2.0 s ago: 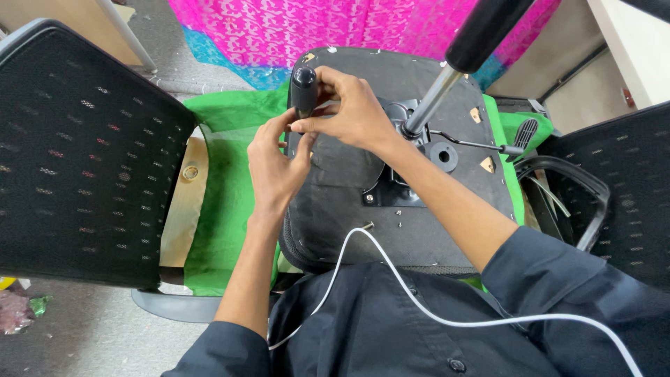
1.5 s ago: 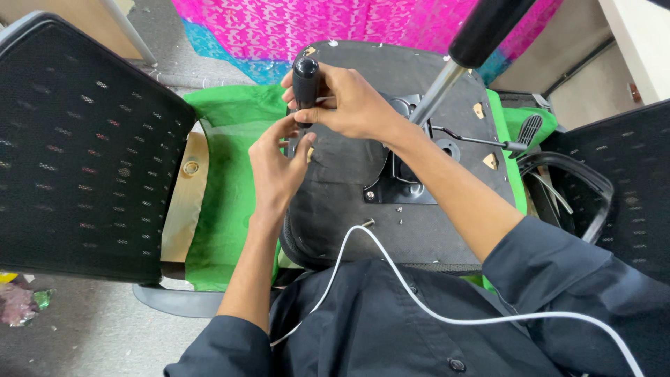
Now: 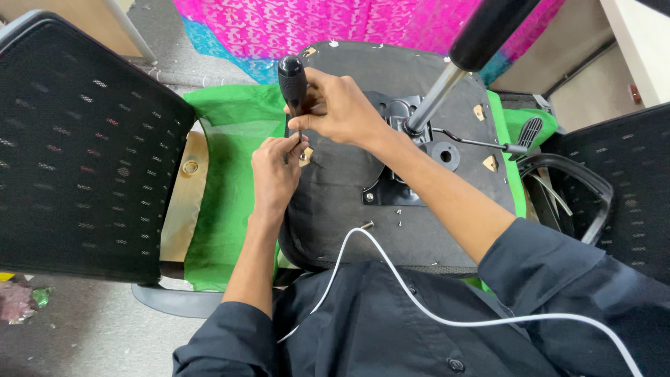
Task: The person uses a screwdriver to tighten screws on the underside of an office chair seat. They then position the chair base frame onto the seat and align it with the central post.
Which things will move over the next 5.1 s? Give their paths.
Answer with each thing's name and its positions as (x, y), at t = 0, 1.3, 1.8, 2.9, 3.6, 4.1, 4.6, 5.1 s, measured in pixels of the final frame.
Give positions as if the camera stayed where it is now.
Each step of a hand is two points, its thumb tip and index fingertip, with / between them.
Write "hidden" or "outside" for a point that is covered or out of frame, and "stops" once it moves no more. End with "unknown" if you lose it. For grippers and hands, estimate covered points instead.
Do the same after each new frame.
black-handled screwdriver: (295, 103) (305, 102) (303, 96) (305, 103) (303, 102) (300, 103) (302, 104) (309, 103)
left hand: (302, 143)/(303, 136) (306, 145)/(304, 136) (307, 141)/(300, 125) (311, 133)/(299, 116) (309, 129)/(295, 113) (308, 127)/(300, 128) (308, 129)/(295, 110) (312, 127)/(299, 114)
right hand: (292, 126)/(289, 91) (268, 90)/(291, 103) (268, 73)/(296, 92) (299, 64)/(299, 94) (294, 57)/(285, 93) (293, 56)/(295, 94) (300, 65)/(292, 86) (298, 60)/(309, 92)

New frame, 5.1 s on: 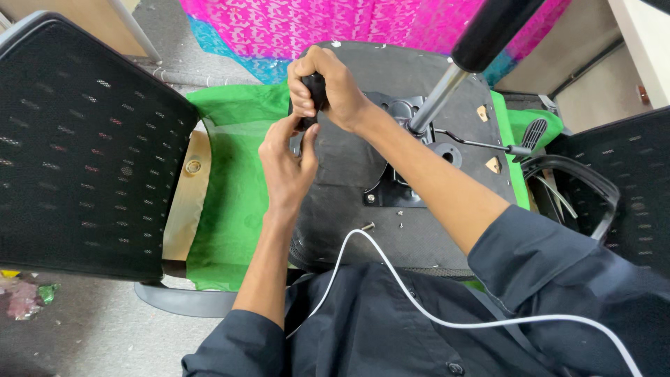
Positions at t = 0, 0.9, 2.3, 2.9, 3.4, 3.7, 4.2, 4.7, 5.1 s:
black-handled screwdriver: (311, 104) (305, 107) (306, 103) (315, 124) (385, 115) (398, 119) (401, 113) (407, 111) (406, 112)
small metal screw: (368, 226) (368, 226) (368, 226) (368, 226) (368, 226) (368, 218) (330, 153) (315, 100) (315, 97)
left hand: (314, 128)/(301, 115) (311, 132)/(300, 119) (311, 128)/(306, 124) (310, 147)/(310, 123) (344, 180)/(341, 172) (371, 221)/(370, 212) (330, 154)/(326, 137) (317, 102)/(312, 92) (312, 101)/(305, 84)
right hand: (300, 61)/(311, 93) (294, 67)/(295, 103) (304, 49)/(298, 89) (291, 127)/(303, 122) (394, 95)/(394, 89) (406, 102)/(409, 94) (407, 92)/(410, 87) stops

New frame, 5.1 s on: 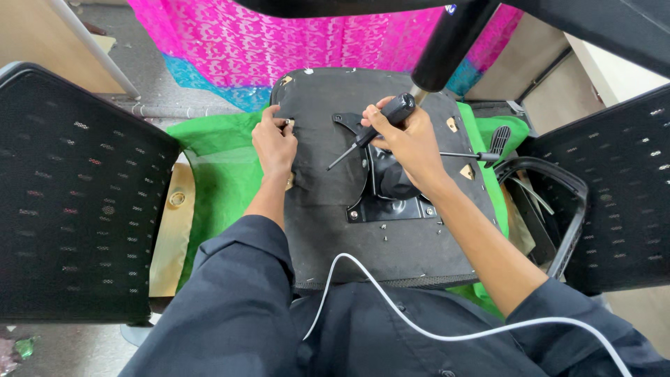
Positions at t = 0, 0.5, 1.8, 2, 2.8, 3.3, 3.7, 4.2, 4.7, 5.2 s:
black-handled screwdriver: (373, 130) (371, 131) (370, 133) (370, 134) (371, 133) (369, 134) (370, 134) (369, 134) (334, 87) (307, 71)
left hand: (288, 126)/(279, 110) (291, 121)/(288, 115) (294, 127)/(266, 97) (292, 126)/(268, 99) (289, 128)/(270, 99) (289, 127)/(277, 96) (294, 125)/(266, 97) (297, 126)/(264, 93) (292, 130)/(264, 95) (290, 126)/(271, 96)
right hand: (371, 110)/(375, 109) (369, 111)/(374, 110) (368, 114)/(372, 111) (368, 113)/(372, 112) (369, 114)/(374, 112) (368, 114)/(373, 112) (367, 116)/(372, 113) (368, 117)/(374, 116) (334, 83)/(347, 62) (300, 65)/(316, 46)

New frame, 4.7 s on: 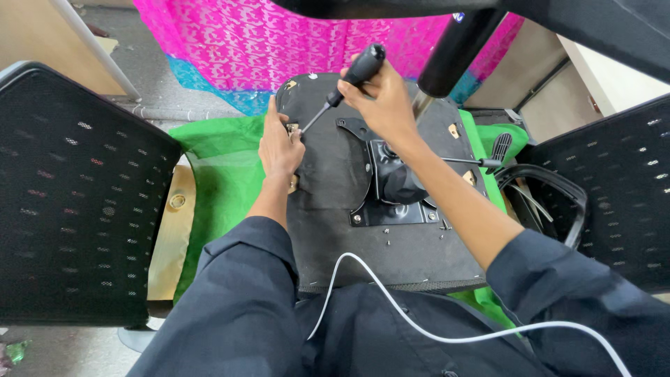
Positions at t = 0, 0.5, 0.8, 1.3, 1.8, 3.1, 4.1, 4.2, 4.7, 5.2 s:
black-handled screwdriver: (341, 91) (314, 75) (306, 76) (309, 75) (309, 75) (302, 75) stops
right hand: (342, 87)/(355, 67) (307, 69)/(323, 50) (300, 72)/(316, 48) (302, 70)/(317, 53) (301, 71)/(318, 48) (290, 72)/(308, 49) (292, 80)/(295, 50) (292, 81)/(297, 55) (293, 82)/(296, 60) (292, 84)/(293, 65)

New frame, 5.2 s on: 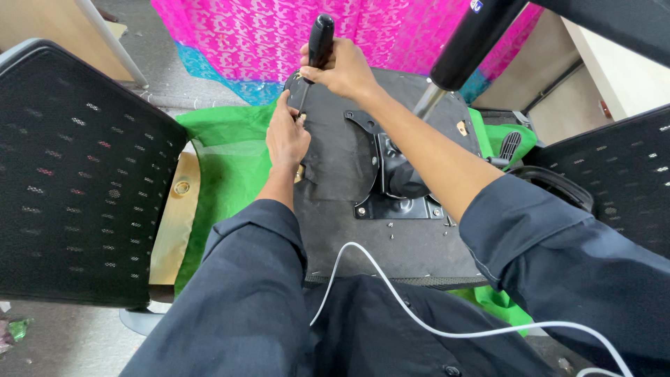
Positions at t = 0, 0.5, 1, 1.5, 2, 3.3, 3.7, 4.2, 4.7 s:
left hand: (301, 120)/(285, 92) (300, 122)/(284, 91) (299, 123)/(284, 91) (300, 122)/(284, 90) (300, 119)/(284, 90) (303, 125)/(276, 123) stops
right hand: (303, 73)/(305, 54) (306, 73)/(306, 49) (305, 74)/(306, 51) (301, 76)/(305, 58) (301, 74)/(301, 48) (306, 73)/(308, 51) (305, 75)/(323, 63) (303, 71)/(320, 50) (305, 67)/(310, 40)

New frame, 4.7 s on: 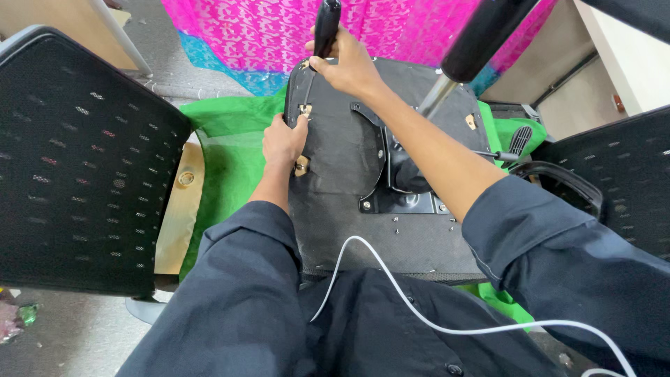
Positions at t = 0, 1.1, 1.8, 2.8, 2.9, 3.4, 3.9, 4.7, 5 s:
right hand: (310, 59)/(316, 31) (313, 67)/(323, 49) (312, 63)/(318, 35) (309, 65)/(319, 45) (307, 62)/(313, 32) (308, 60)/(309, 32) (310, 61)/(310, 36) (306, 58)/(317, 35) (309, 66)/(320, 52)

